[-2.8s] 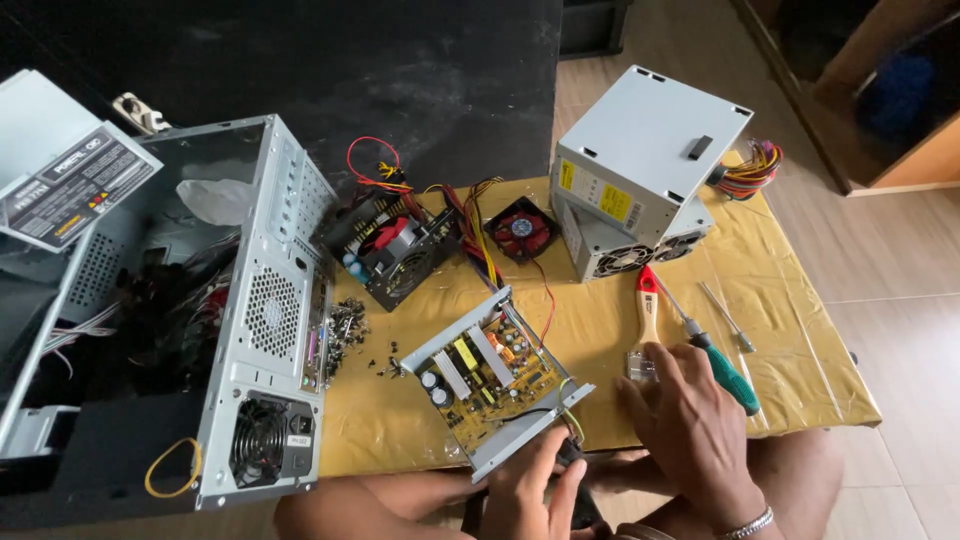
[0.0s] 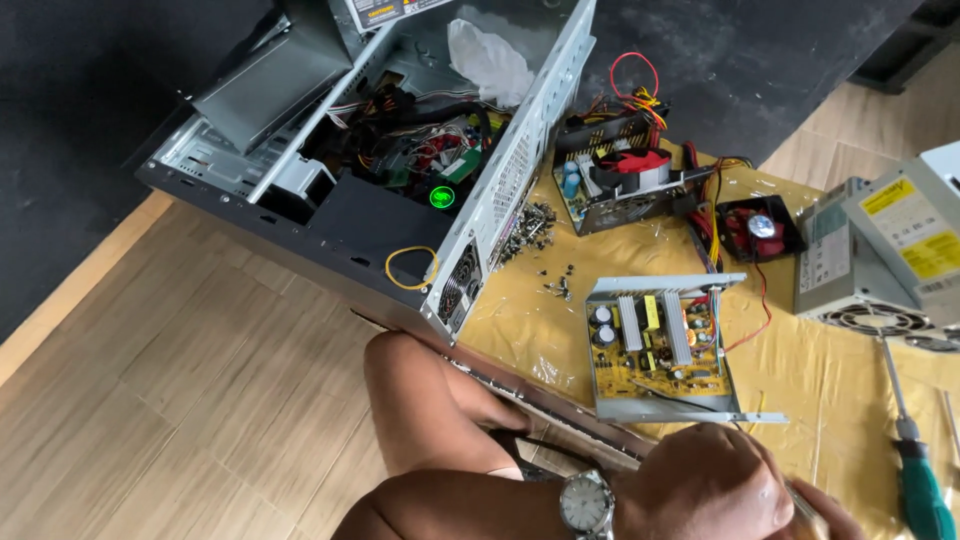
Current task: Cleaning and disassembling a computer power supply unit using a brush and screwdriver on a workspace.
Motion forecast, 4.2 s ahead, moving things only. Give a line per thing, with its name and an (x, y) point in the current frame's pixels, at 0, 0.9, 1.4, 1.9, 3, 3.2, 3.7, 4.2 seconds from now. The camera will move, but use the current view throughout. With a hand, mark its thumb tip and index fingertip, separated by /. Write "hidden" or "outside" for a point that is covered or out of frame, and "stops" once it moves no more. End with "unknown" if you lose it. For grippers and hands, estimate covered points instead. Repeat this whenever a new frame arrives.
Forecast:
wooden paintbrush with red tip: hidden hidden hidden (819, 539) (836, 516) (854, 534) outside (792, 509)

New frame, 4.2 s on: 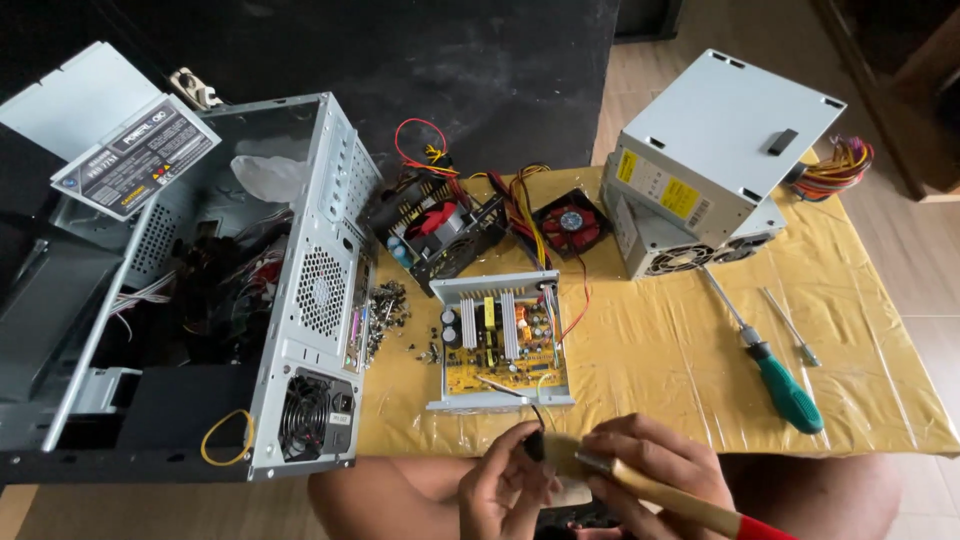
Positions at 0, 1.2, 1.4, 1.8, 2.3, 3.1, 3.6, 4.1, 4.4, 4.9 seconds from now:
wooden paintbrush with red tip: (654, 489) (615, 492) (602, 510) (627, 480) (675, 469) (678, 242) (590, 257) (595, 290) stops
open power supply tray with yellow circuit board: (499, 341) (499, 341) (499, 341) (499, 341) (499, 341) (546, 340) (559, 338) stops
black power socket on wires: (535, 444) (531, 445) (533, 441) (529, 443) (553, 425) (623, 389) (624, 398) stops
left hand: (551, 469)/(539, 425) (551, 448)/(514, 428) (547, 449)/(515, 434) (548, 451)/(519, 439) (487, 453)/(469, 446) (491, 303)/(480, 278) (558, 246)/(545, 283) (580, 248)/(587, 248) stops
right hand: (591, 482)/(584, 449) (578, 495)/(564, 453) (582, 525)/(556, 468) (576, 462)/(575, 452) (618, 447)/(620, 431) (638, 272)/(629, 258) (570, 280)/(576, 278) (561, 289)/(589, 298) (566, 301)/(591, 311) (559, 293)/(581, 299)

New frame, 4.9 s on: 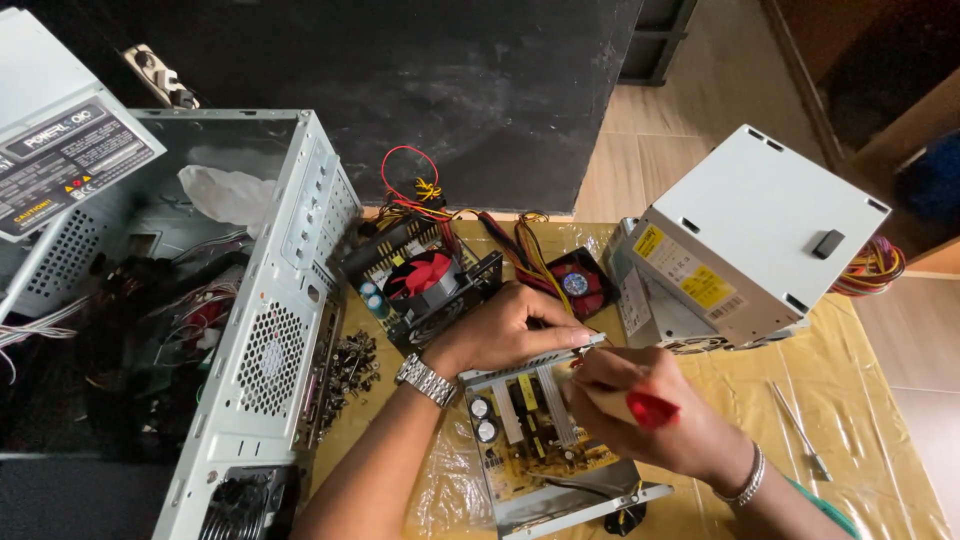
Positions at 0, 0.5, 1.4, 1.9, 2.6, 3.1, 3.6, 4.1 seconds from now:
wooden paintbrush with red tip: (617, 403) (624, 400) (632, 400) (638, 383) (626, 400) (624, 404) (616, 431) (627, 431)
right hand: (565, 396)/(592, 407) (582, 379)/(613, 403) (583, 380)/(626, 406) (587, 369)/(626, 395) (574, 399)/(614, 414) (587, 405)/(610, 421) (570, 445)/(617, 453) (576, 460)/(615, 460)

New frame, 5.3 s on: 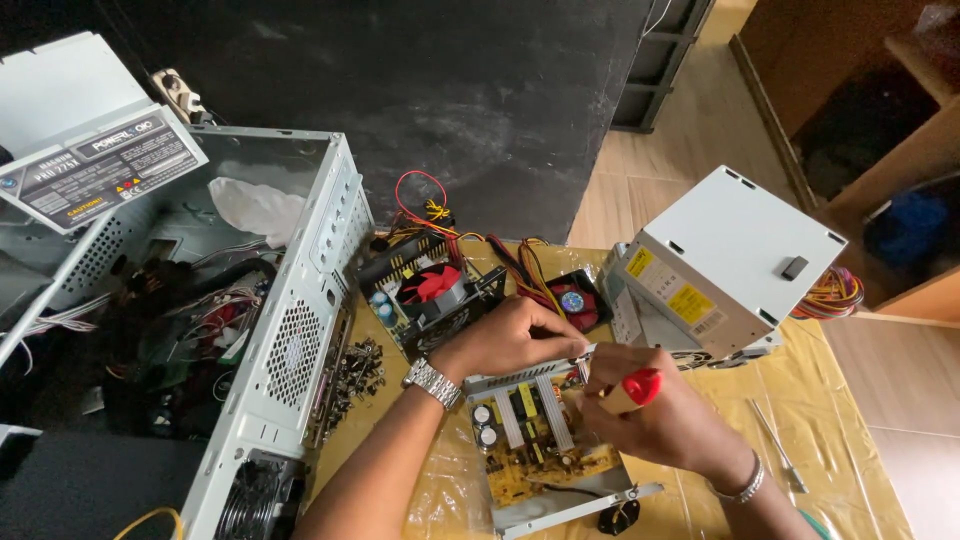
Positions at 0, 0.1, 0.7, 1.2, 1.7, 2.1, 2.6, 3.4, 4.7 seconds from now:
wooden paintbrush with red tip: (615, 399) (623, 410) (621, 389) (563, 404) (552, 414) (557, 417) (568, 425) (555, 417) (570, 399)
left hand: (586, 353)/(590, 351) (583, 351)/(590, 350) (590, 352)/(594, 351) (579, 357)/(590, 351) (576, 350)/(582, 356) (582, 350)/(586, 357) (582, 345)/(589, 351) (582, 350)/(585, 356) (557, 346)/(536, 358)
right hand: (576, 398)/(606, 409) (584, 423)/(611, 425) (575, 383)/(589, 389) (513, 404)/(545, 425) (519, 403)/(549, 423) (517, 422)/(537, 429) (548, 466)/(535, 428) (521, 445)/(537, 439) (530, 417)/(540, 407)

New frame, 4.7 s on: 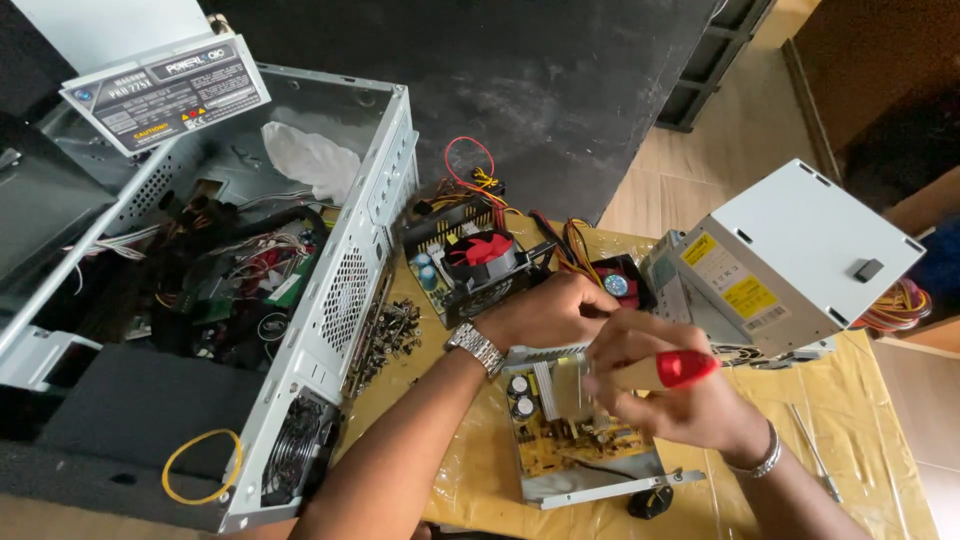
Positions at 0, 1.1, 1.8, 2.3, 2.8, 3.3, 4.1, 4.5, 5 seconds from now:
wooden paintbrush with red tip: (627, 376) (613, 394) (587, 407) (585, 417) (582, 435) (596, 426) (609, 420) (618, 423) (604, 435)
left hand: (605, 325)/(583, 335) (634, 330)/(626, 336) (630, 330)/(606, 345) (628, 327)/(607, 343) (630, 331)/(631, 331) (631, 334)/(629, 334) (624, 358)/(625, 340) (613, 349)/(626, 333) (614, 347)/(626, 337)
right hand: (583, 390)/(592, 381) (591, 395)/(601, 414) (555, 418)/(561, 410) (560, 449)/(554, 422) (550, 484)/(556, 468) (559, 455)/(554, 446) (589, 445)/(590, 428) (568, 442)/(569, 447) (563, 453)/(569, 464)

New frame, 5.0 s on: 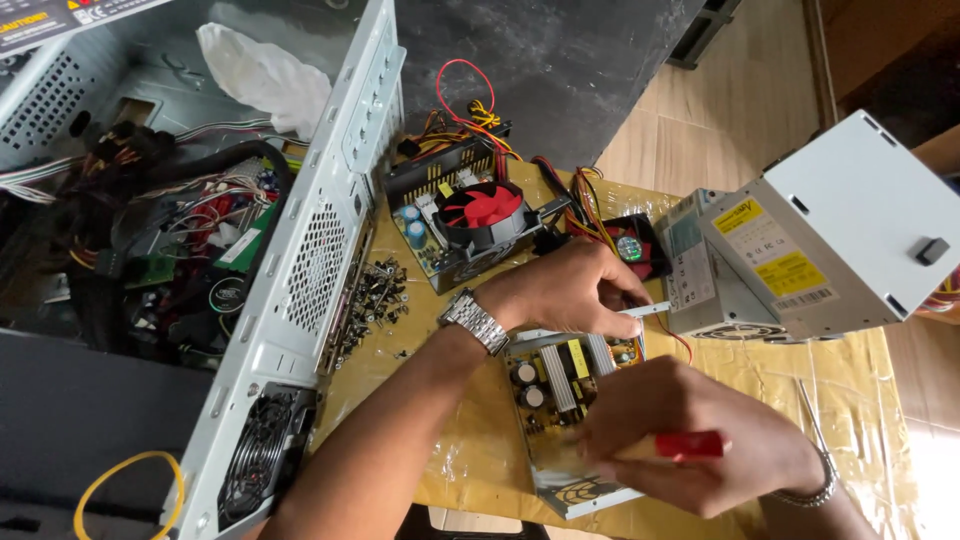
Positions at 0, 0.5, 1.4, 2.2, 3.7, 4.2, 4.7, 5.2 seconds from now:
wooden paintbrush with red tip: (638, 447) (713, 368) (717, 363) (713, 372) (691, 358) stops
open power supply tray with yellow circuit board: (582, 413) (600, 410) (635, 423) (635, 417) (624, 417) stops
left hand: (634, 327)/(645, 313) (654, 340)/(648, 316) (565, 449)/(565, 433) (570, 427)/(564, 417) (557, 438)/(578, 421) (567, 440)/(577, 419) (575, 440)/(579, 421) (562, 440)/(587, 417)
right hand: (588, 468)/(592, 477) (668, 354)/(694, 382) (674, 336)/(707, 370) (669, 348)/(706, 376) (651, 353)/(670, 367) stops

